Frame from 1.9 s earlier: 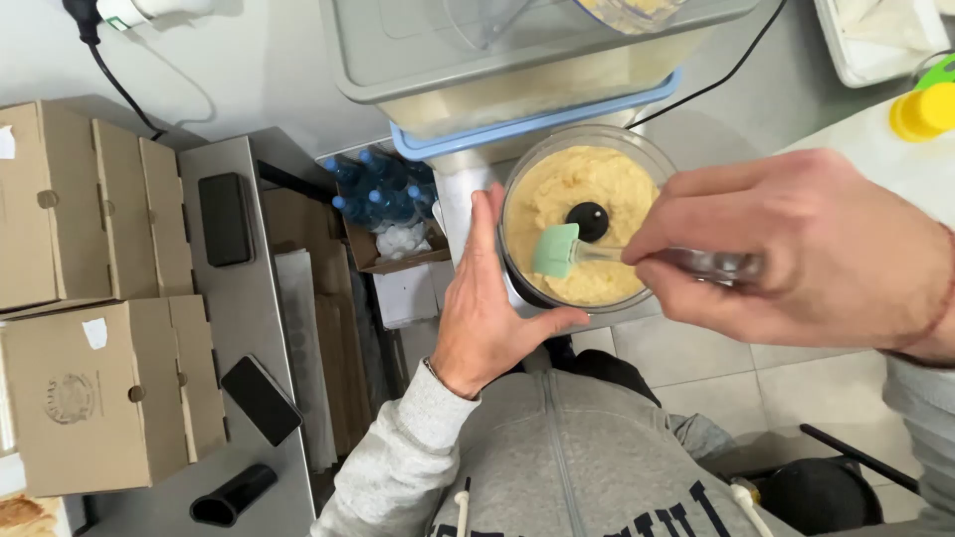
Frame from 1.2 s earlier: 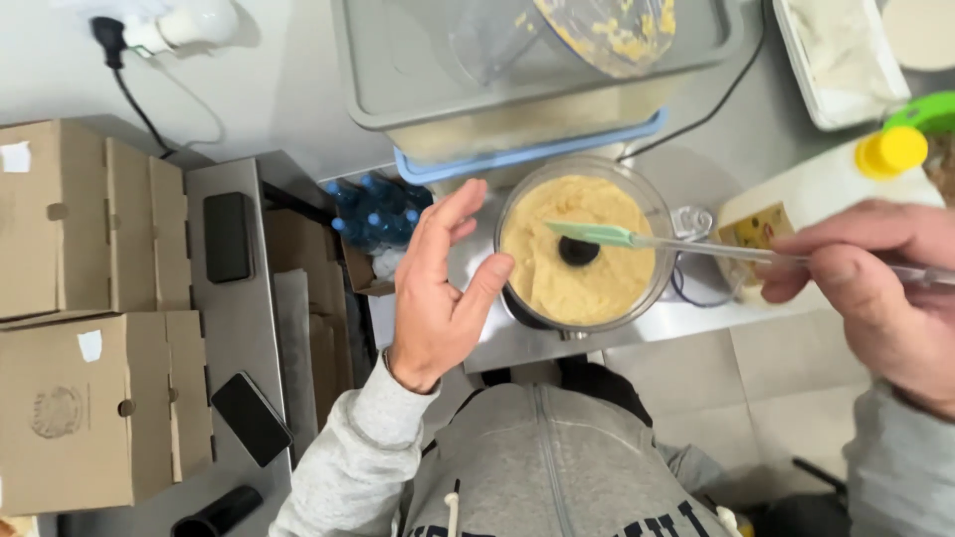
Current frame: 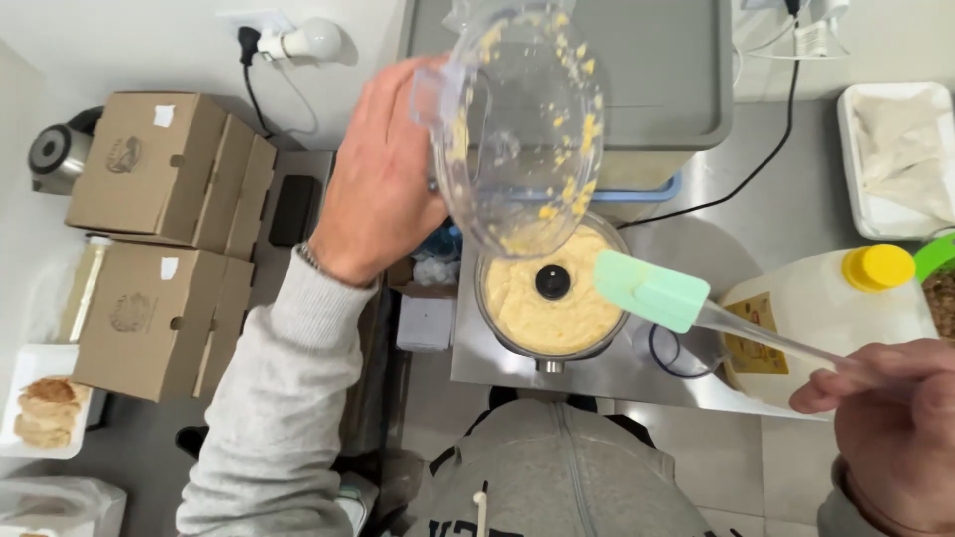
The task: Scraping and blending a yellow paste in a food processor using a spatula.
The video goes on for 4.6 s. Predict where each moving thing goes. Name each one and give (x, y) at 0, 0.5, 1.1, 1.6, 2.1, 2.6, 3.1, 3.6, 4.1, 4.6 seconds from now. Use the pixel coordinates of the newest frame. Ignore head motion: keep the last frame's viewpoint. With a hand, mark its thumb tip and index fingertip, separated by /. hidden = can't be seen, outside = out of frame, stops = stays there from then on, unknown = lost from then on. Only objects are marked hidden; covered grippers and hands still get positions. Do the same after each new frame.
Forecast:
mint green spatula with clear handle: (734, 325) (630, 186) (627, 219) (639, 254) (668, 207) (663, 200) (634, 243) (619, 286) (610, 293) (611, 294)
clear plastic food processor lid: (516, 131) (505, 201) (516, 211) (515, 210) (528, 210) (538, 198) stops
left hand: (469, 170)/(450, 67) (462, 205)/(452, 110) (428, 203)/(471, 120) (466, 219)/(468, 121) (477, 220)/(481, 123) (445, 190)/(494, 115) (453, 192)/(499, 120) (453, 196)/(496, 123) (448, 193)/(498, 117) (441, 198)/(493, 120)
right hand: (950, 391)/(878, 382) (700, 269)/(712, 235) (677, 299)/(689, 266) (704, 326)/(713, 301) (742, 225)/(731, 213) (743, 258)/(733, 231) (740, 306)/(719, 278) (713, 329)/(696, 306) (697, 331)/(677, 301) (697, 332)/(680, 302)

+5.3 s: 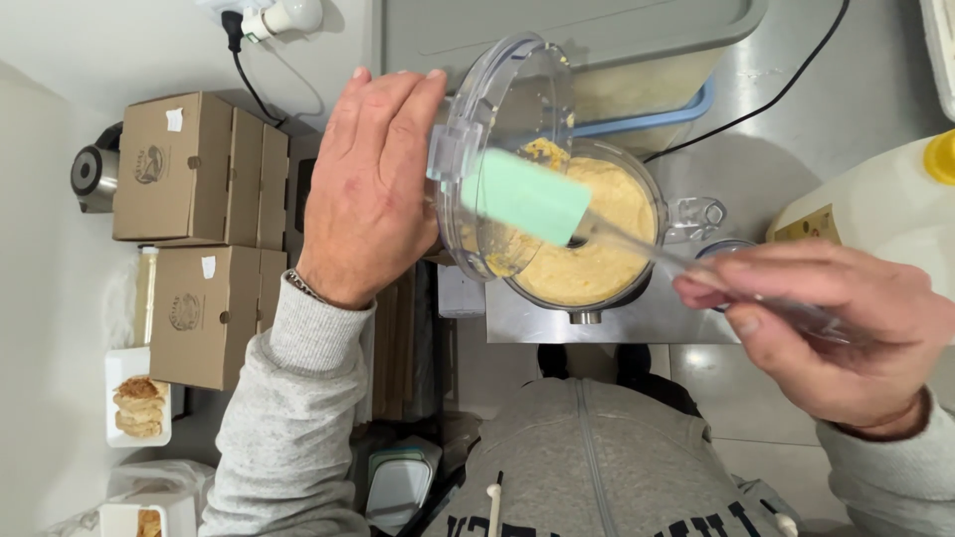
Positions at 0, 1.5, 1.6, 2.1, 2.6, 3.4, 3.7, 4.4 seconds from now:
mint green spatula with clear handle: (624, 243) (609, 261) (613, 266) (614, 269) (617, 246) (615, 238) (644, 198) (610, 178)
clear plastic food processor lid: (501, 152) (501, 154) (500, 152) (501, 155) (496, 153) (486, 161) (479, 174) (481, 188)
left hand: (419, 169)/(435, 72) (411, 169)/(438, 72) (408, 166)/(439, 70) (412, 161)/(433, 82) (434, 165)/(423, 81) (443, 171)/(413, 87) (439, 184)/(418, 96) (447, 209)/(438, 116)
right hand: (738, 301)/(734, 264) (721, 297)/(695, 263) (720, 296)/(689, 269) (712, 296)/(682, 278) (711, 274)/(675, 253) (697, 271)/(671, 235) (733, 261)/(721, 217) (687, 223)/(678, 183)

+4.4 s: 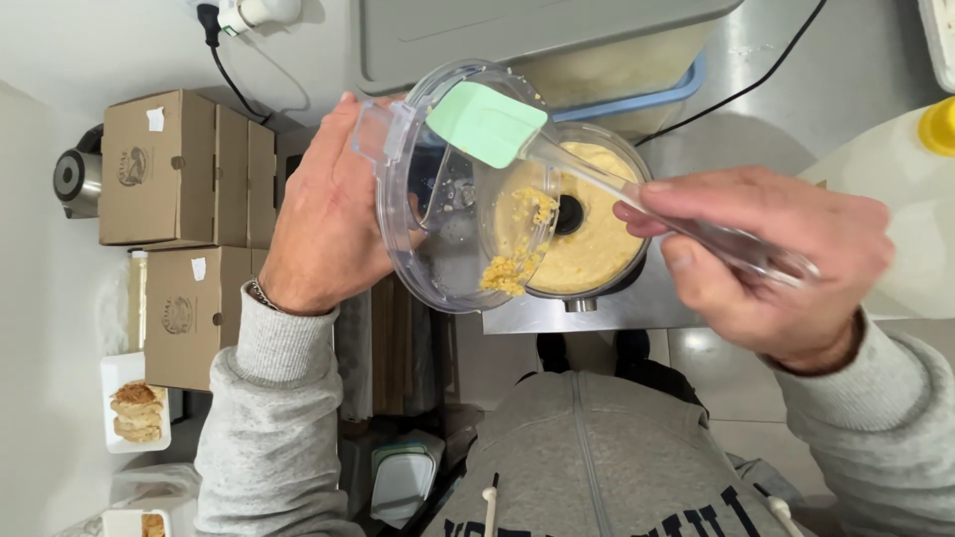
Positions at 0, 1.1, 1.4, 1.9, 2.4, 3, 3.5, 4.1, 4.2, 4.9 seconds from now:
mint green spatula with clear handle: (589, 175) (596, 217) (598, 222) (578, 215) (597, 205) (594, 200) (593, 212) (600, 216) (607, 205) (649, 194)
clear plastic food processor lid: (463, 186) (475, 168) (482, 169) (494, 161) (494, 161) (497, 161) (494, 171) (495, 182) (493, 185) (484, 193)
left hand: (429, 208)/(413, 114) (387, 167)/(411, 86) (395, 155)/(435, 75) (403, 139)/(448, 70) (407, 137)/(449, 71) (406, 141)/(452, 72) (398, 146)/(441, 84) (403, 157)/(444, 94) (400, 162)/(444, 95) (399, 177)/(438, 103)
right hand: (671, 219)/(660, 178) (666, 264)/(648, 226) (656, 250)/(644, 220) (620, 231)/(611, 204) (644, 206)/(630, 182) (631, 209)/(626, 183) (617, 238)/(621, 215) (620, 246)/(620, 222) (631, 237)/(628, 212) (706, 215)/(705, 188)

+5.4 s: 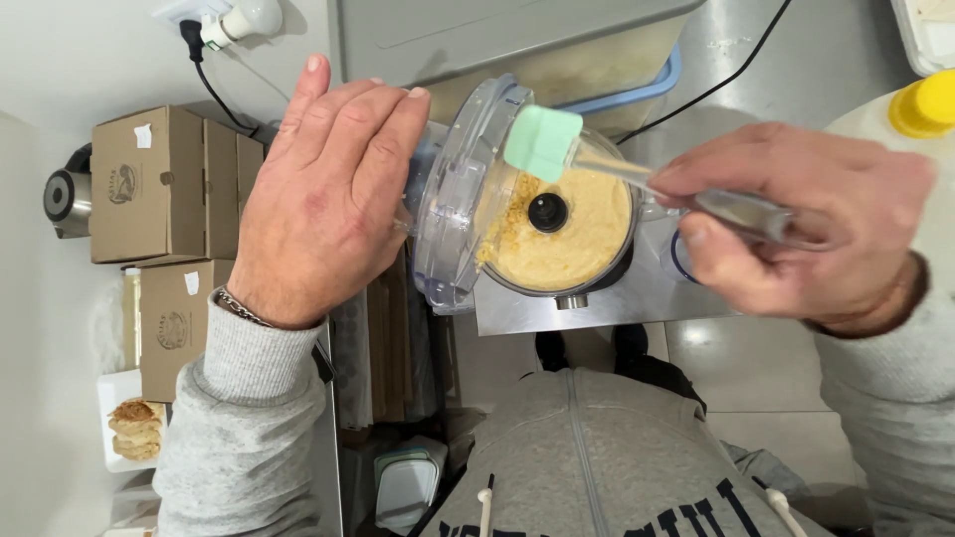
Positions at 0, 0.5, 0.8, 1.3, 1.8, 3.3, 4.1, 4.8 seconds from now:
mint green spatula with clear handle: (627, 173) (638, 182) (673, 182) (652, 176) (588, 219) (586, 196) (626, 172) (603, 204)
clear plastic food processor lid: (463, 191) (458, 194) (459, 195) (463, 198) (470, 170) (470, 158) stops
left hand: (376, 184)/(417, 90) (376, 190)/(419, 95) (370, 190)/(411, 98) (375, 192)/(418, 103) (373, 158)/(413, 84) (377, 142)/(411, 66) (360, 154)/(390, 81) (371, 152)/(404, 68)
right hand: (684, 206)/(680, 165) (712, 231)/(705, 184) (768, 237)/(766, 184) (703, 199)/(702, 161) (634, 249)/(620, 219) (620, 209)/(615, 188) (662, 184)/(664, 163) (633, 217)/(633, 199)

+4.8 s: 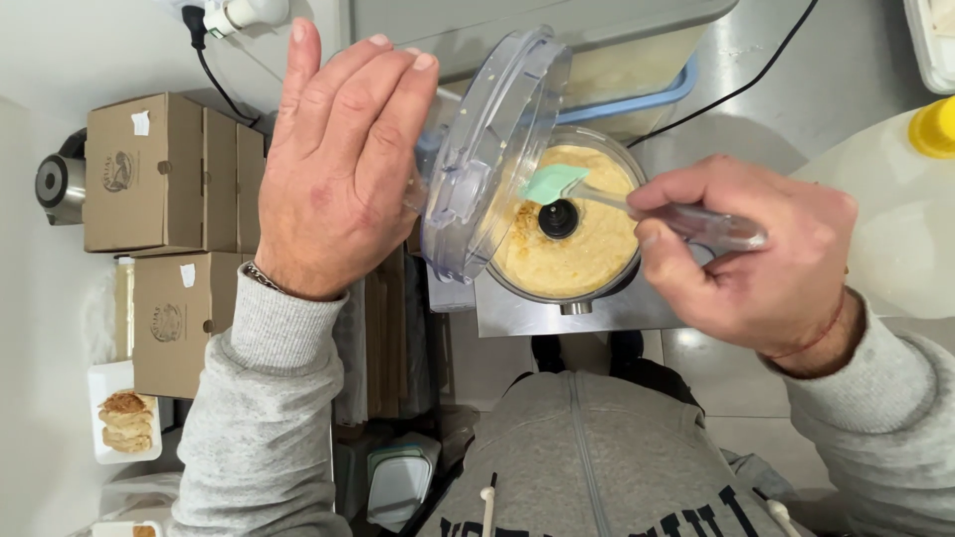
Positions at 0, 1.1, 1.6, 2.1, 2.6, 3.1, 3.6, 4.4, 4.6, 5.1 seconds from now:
mint green spatula with clear handle: (619, 203) (599, 230) (591, 240) (613, 230) (619, 229) (634, 270) (595, 312) (595, 311) (584, 315) (642, 279)
clear plastic food processor lid: (486, 152) (479, 137) (483, 149) (479, 148) (483, 150) (465, 119) (465, 118) (473, 116) (470, 121) (464, 121)
left hand: (385, 144)/(425, 59) (374, 132)/(407, 48) (369, 142)/(409, 64) (370, 143)/(408, 61) (371, 136)/(422, 56) (372, 133)/(385, 35) (384, 135)/(386, 19) (380, 138)/(392, 34) (378, 137)/(390, 37) (373, 152)/(382, 49)
right hand: (649, 217)/(649, 199) (638, 283)/(630, 258) (647, 300)/(627, 268) (672, 293)/(656, 262) (655, 255)/(651, 227) (702, 311)/(694, 274) (666, 352)/(654, 328) (658, 352)/(650, 331) (631, 359)/(630, 332) (710, 340)/(701, 303)

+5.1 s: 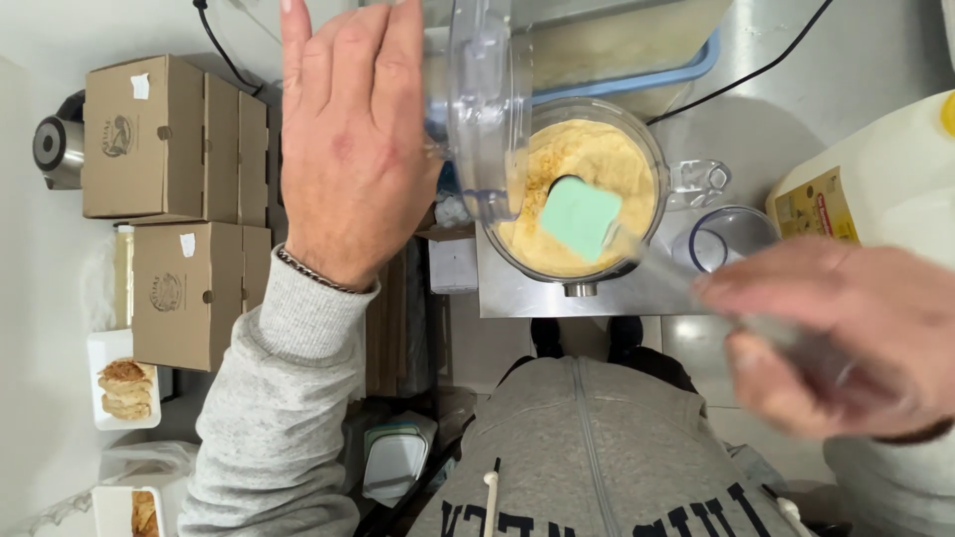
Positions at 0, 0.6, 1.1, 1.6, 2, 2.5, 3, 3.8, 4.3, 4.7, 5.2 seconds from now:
mint green spatula with clear handle: (664, 267) (704, 132) (691, 134) (719, 125) (730, 143) (722, 160) (697, 187) (672, 210) (685, 149) (679, 184) (674, 192)
clear plastic food processor lid: (483, 90) (468, 130) (468, 127) (466, 128) (458, 126) (466, 132) (471, 142) (480, 139) (463, 142) (459, 125) (449, 132)
left hand: (382, 120)/(399, 2) (419, 136)/(355, 45) (415, 118)/(352, 36) (409, 139)/(349, 45) (419, 141)/(347, 46) (406, 132)/(353, 54) (386, 131)/(377, 69) (379, 112)/(399, 60) (375, 114)/(347, 68) (400, 116)/(343, 47) (411, 149)/(335, 57)
right hand: (733, 333)/(727, 294) (807, 126)/(778, 122) (801, 128)/(769, 112) (848, 114)/(808, 120) (850, 135)/(815, 143) (849, 157)/(824, 154) (818, 177)/(791, 164) (740, 229)/(736, 201) (800, 134)/(762, 140) (784, 172)/(753, 171) (713, 220)/(709, 196)

